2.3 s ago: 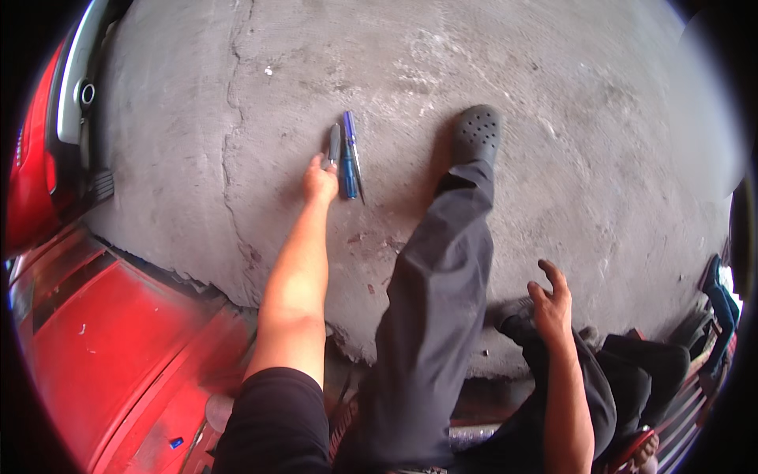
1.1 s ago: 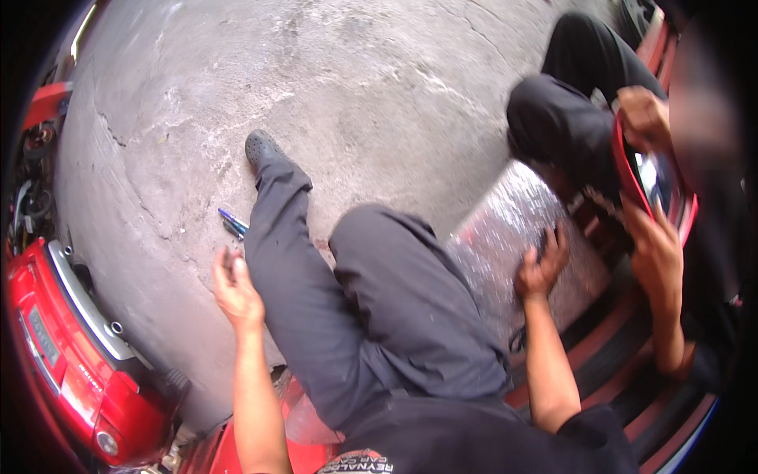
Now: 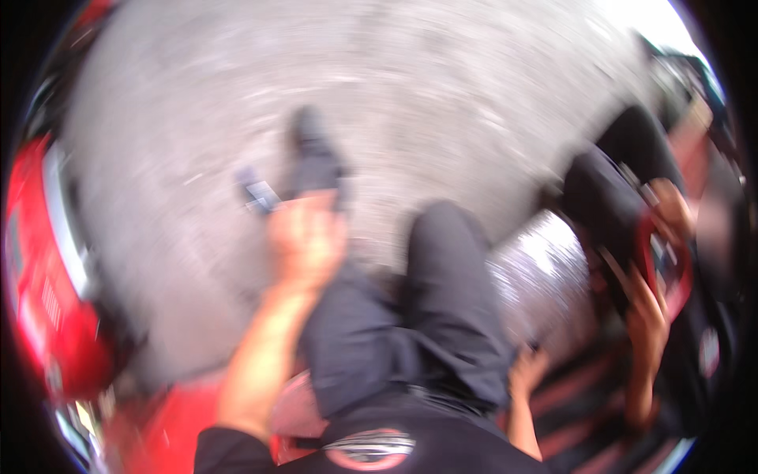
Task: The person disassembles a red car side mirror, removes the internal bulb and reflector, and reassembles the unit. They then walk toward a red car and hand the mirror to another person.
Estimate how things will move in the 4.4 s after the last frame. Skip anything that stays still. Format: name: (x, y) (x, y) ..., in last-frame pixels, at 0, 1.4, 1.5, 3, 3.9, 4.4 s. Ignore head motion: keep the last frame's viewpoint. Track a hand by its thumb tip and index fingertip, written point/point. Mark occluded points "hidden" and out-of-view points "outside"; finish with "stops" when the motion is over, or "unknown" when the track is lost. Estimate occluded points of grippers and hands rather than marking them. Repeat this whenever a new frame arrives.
left hand: (335, 222)/(327, 204) (330, 244)/(327, 235) (322, 243)/(319, 235) (708, 234)/(697, 203) (453, 343)/(449, 333) (466, 348)/(462, 353)
right hand: (531, 347)/(545, 342) (502, 300)/(523, 276) (515, 292)/(536, 271) (536, 318)/(565, 306) stops

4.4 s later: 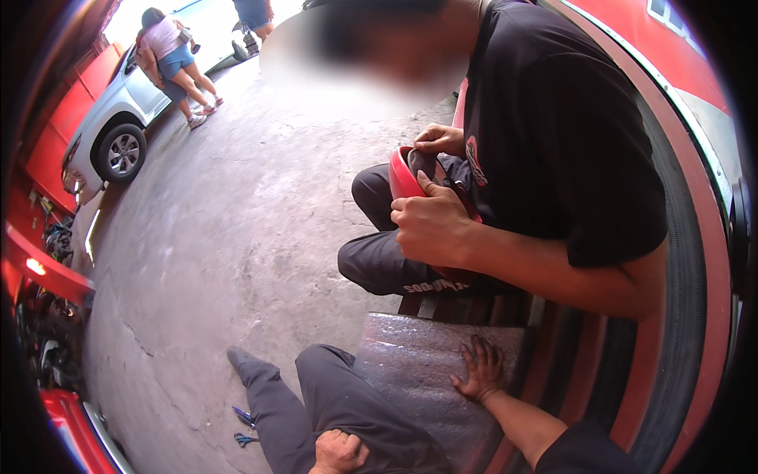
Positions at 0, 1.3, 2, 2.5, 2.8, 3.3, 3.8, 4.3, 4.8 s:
red side mirror housing with mount: (417, 180) (417, 180) (417, 180) (404, 247) (386, 244) (401, 256) (414, 273) (428, 312) (414, 330)
left hand: (364, 444)/(354, 449) (358, 446)/(353, 445) (361, 444)/(353, 449) (363, 442)/(355, 448) (368, 441)/(358, 443) (354, 365)/(326, 332) (392, 315)/(347, 278) (405, 373)/(347, 330) (394, 388)/(334, 346)
right hand: (453, 378)/(464, 348) (452, 379)/(464, 347) (448, 320)/(464, 309) (404, 274)/(386, 270) (395, 282)/(386, 274) (409, 306)/(385, 306) (423, 321)/(400, 324) (441, 360)/(433, 357) (435, 386)/(415, 387)

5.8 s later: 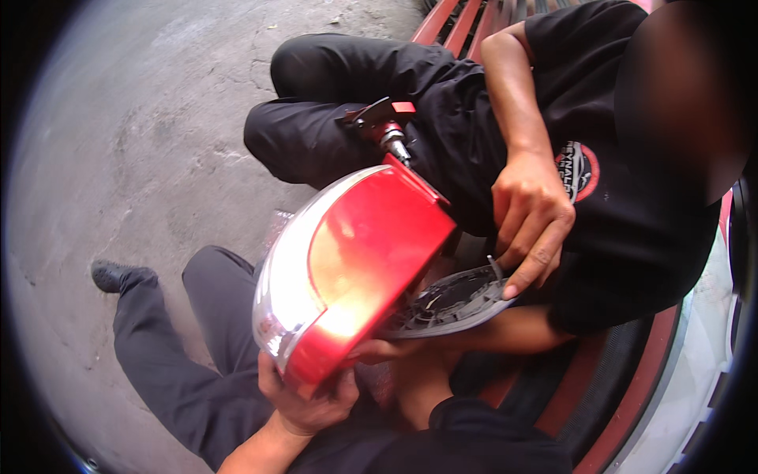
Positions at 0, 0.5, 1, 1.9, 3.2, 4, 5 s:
red side mirror housing with mount: (353, 267) (341, 266) (314, 251) (306, 255) (287, 259) (277, 304) (281, 273)
mirror glass with black backing: (450, 303) (450, 303) (450, 303) (450, 303) (450, 303) (355, 429) (324, 422)
left hand: (346, 373)/(264, 353) (340, 370)/(259, 340) (305, 341)/(243, 299) (284, 338)/(240, 295) (308, 362)/(267, 320) (328, 463)/(330, 461) (285, 454)/(298, 443)
right hand: (355, 313)/(330, 325) (355, 309)/(327, 323) (352, 304)/(319, 325) (346, 332)/(312, 331) (405, 262)/(359, 284) (401, 339)/(382, 270) (372, 302)/(356, 239)

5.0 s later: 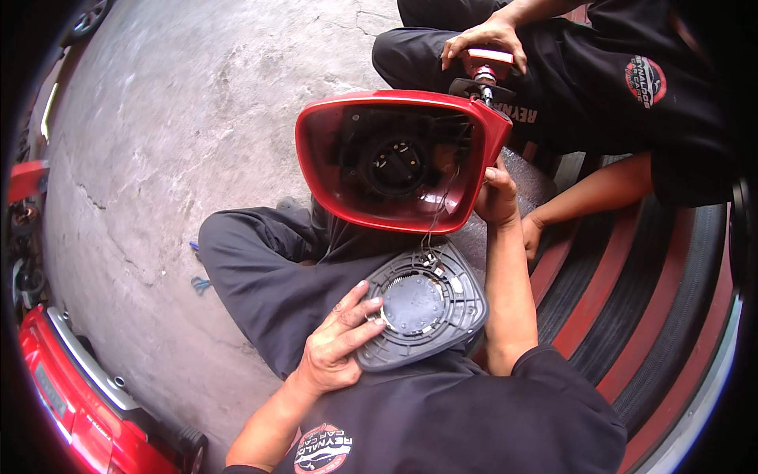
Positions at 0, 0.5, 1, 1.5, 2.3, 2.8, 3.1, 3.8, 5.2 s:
red side mirror housing with mount: (397, 160) (390, 158) (388, 156) (394, 152) (391, 158) (362, 179) (351, 184) (358, 178) (354, 202)
mirror glass with black backing: (417, 306) (397, 288) (398, 296) stops
left hand: (357, 346)/(383, 322) (339, 328)/(367, 309) (445, 219)/(429, 210) (447, 211)/(435, 217) (377, 232)/(328, 190) (295, 192)/(297, 175) (283, 200)/(289, 186) (285, 208)/(292, 194) (290, 241)/(287, 224)
right hand: (490, 173)/(475, 124) (488, 169)/(476, 116) (487, 167)/(475, 114) (486, 165)/(470, 121) (489, 169)/(473, 116) (466, 171)/(442, 115) (489, 119)/(435, 107) (457, 102)/(429, 90) (475, 102)/(416, 117)

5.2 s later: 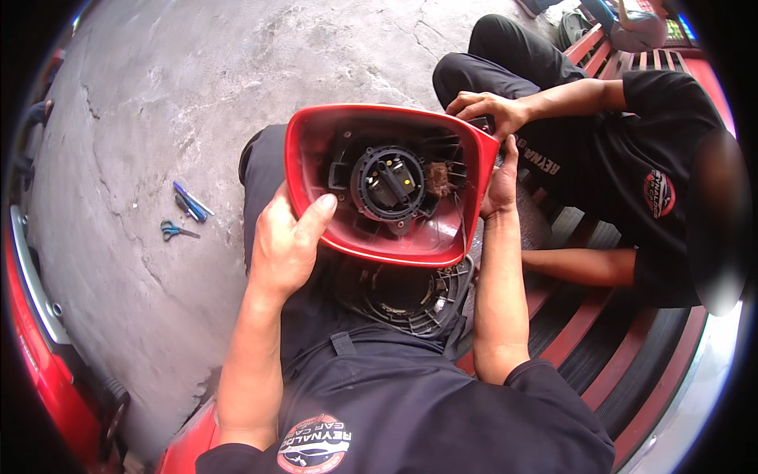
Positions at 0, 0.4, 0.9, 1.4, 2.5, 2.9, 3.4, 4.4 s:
red side mirror housing with mount: (388, 184) (399, 176) (388, 181) (394, 179) (386, 188) (369, 160) (366, 173) (407, 177)
left hand: (329, 196)/(323, 180) (328, 186)/(324, 176) (305, 201)/(310, 185) (311, 202)/(316, 206) (295, 202)/(268, 178) (427, 235)/(425, 218) (404, 230)/(403, 199) (456, 130)/(461, 88)
right hand: (515, 136)/(460, 131) (483, 162)/(451, 156) (483, 149)/(465, 142) (505, 96)/(497, 83) (504, 123)/(496, 112) (495, 115)/(493, 97) (485, 116)/(486, 97) (475, 104)/(484, 96)

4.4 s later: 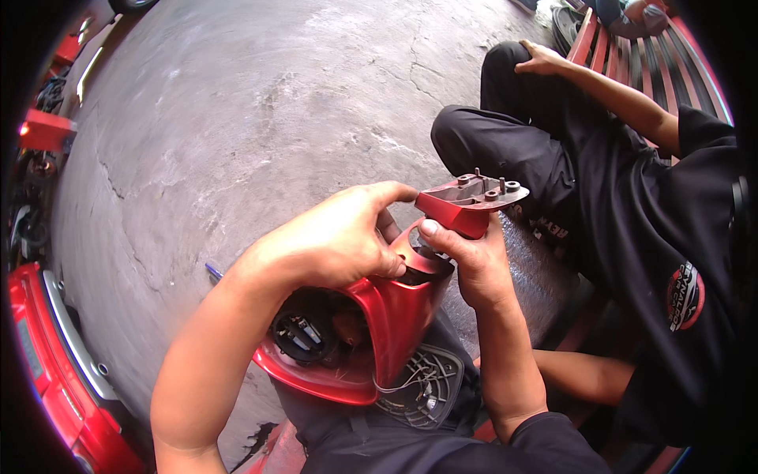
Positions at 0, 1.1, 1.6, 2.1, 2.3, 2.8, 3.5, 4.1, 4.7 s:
red side mirror housing with mount: (355, 320) (356, 335) (370, 333) (354, 334) (343, 339) (338, 339) (341, 346) (360, 305) (357, 305)
left hand: (398, 266)/(413, 196) (376, 276)/(390, 262) (370, 302)/(397, 291) (400, 337)/(410, 287) (403, 328)/(400, 282) (394, 341)/(394, 291) (385, 316)/(385, 280) (403, 263)/(411, 231) (379, 259)/(380, 221)
right hand: (421, 225)/(443, 195) (501, 191)/(420, 220) (482, 192)/(403, 219) (454, 370)/(447, 381) (436, 372)/(414, 392) (445, 297)/(448, 262) (447, 312)/(409, 302) (424, 381)/(402, 341) (432, 376)/(408, 346)

